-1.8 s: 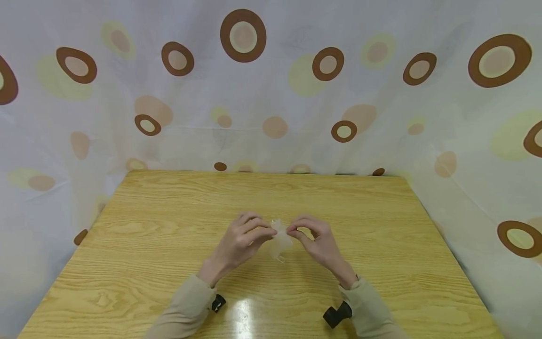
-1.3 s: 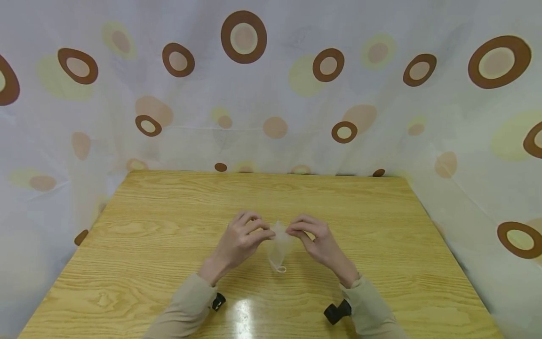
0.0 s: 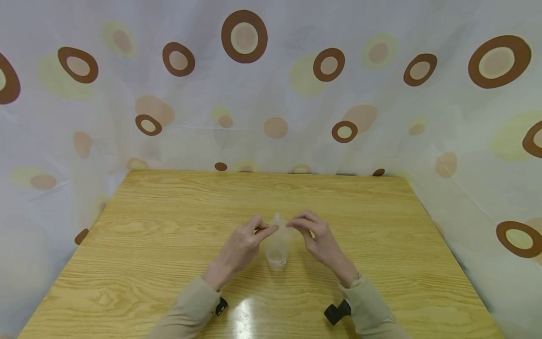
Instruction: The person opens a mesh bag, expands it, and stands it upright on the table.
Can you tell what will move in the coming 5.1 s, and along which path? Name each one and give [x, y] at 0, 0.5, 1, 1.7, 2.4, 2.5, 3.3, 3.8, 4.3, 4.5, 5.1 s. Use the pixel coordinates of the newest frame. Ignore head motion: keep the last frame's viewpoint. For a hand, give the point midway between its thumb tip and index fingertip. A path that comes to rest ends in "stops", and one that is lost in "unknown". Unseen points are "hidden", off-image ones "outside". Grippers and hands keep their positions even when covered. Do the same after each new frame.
translucent white mesh drawstring bag: [278, 243] [283, 244] [283, 247] [286, 251] [287, 251] [287, 252] [276, 247] [279, 248] [283, 246] [283, 249] [277, 253]
left hand: [275, 226] [279, 231] [279, 224] [281, 235] [283, 235] [283, 236] [277, 231] [279, 231] [276, 228] [277, 229] [275, 234]

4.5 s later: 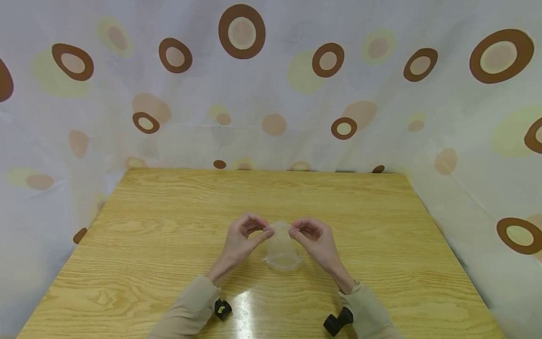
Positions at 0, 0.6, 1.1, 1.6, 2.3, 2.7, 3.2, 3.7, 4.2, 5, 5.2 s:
translucent white mesh drawstring bag: [282, 247] [276, 251] [278, 258] [278, 259] [280, 244] [282, 253] [279, 250] [276, 253] [279, 253] [276, 256] [279, 252]
left hand: [276, 227] [275, 232] [273, 236] [273, 238] [272, 224] [284, 229] stops
right hand: [297, 228] [298, 232] [296, 236] [294, 239] [293, 234] [293, 229] [289, 231] [293, 224] [287, 228] stops

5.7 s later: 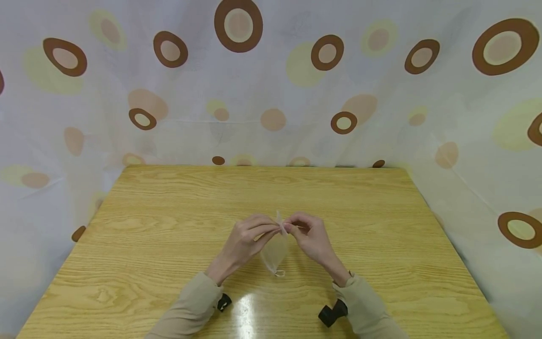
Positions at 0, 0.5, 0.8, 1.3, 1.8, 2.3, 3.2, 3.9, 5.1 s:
translucent white mesh drawstring bag: [275, 248] [283, 246] [281, 241] [281, 240] [279, 240] [281, 248] [290, 257] [283, 254] [278, 247]

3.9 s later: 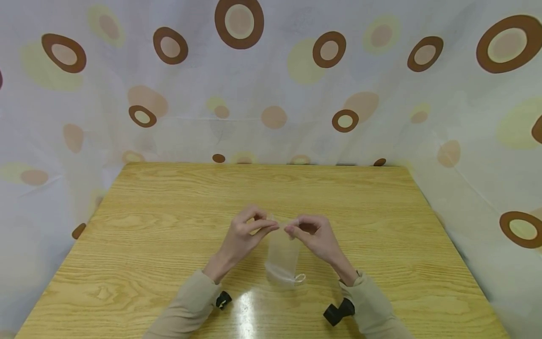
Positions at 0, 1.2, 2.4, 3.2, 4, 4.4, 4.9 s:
translucent white mesh drawstring bag: [283, 252] [278, 245] [279, 240] [265, 241] [275, 248] [267, 248] [274, 254]

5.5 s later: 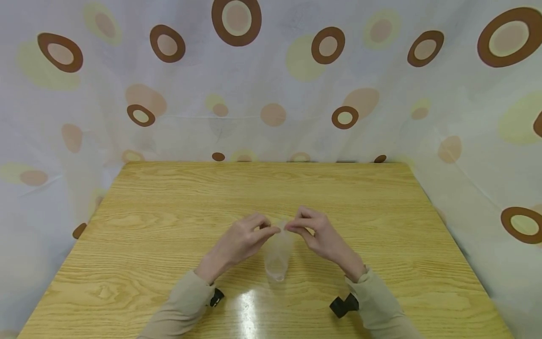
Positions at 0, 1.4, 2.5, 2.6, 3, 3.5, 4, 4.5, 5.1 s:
right hand: [293, 228] [294, 230] [296, 230] [297, 230] [296, 232] [298, 233] [297, 232] [302, 236] [299, 236]

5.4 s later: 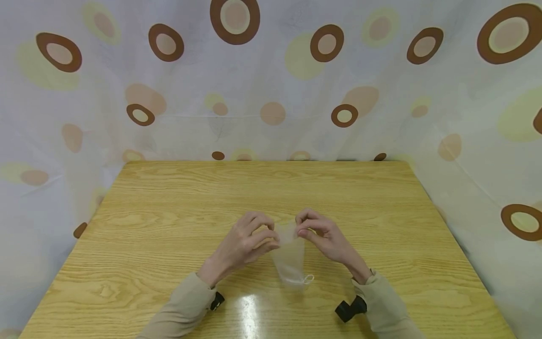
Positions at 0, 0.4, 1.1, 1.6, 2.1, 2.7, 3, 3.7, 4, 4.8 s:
translucent white mesh drawstring bag: [289, 255] [293, 255] [289, 256] [284, 254] [284, 246] [281, 242] [281, 242] [279, 248] [280, 252] [285, 259]
left hand: [286, 239] [291, 243] [288, 244] [286, 240] [281, 233] [281, 230] [280, 231] [281, 230] [284, 233] [282, 237]
right hand: [303, 232] [304, 233] [303, 235] [295, 226] [297, 227] [294, 224] [293, 228] [297, 229] stops

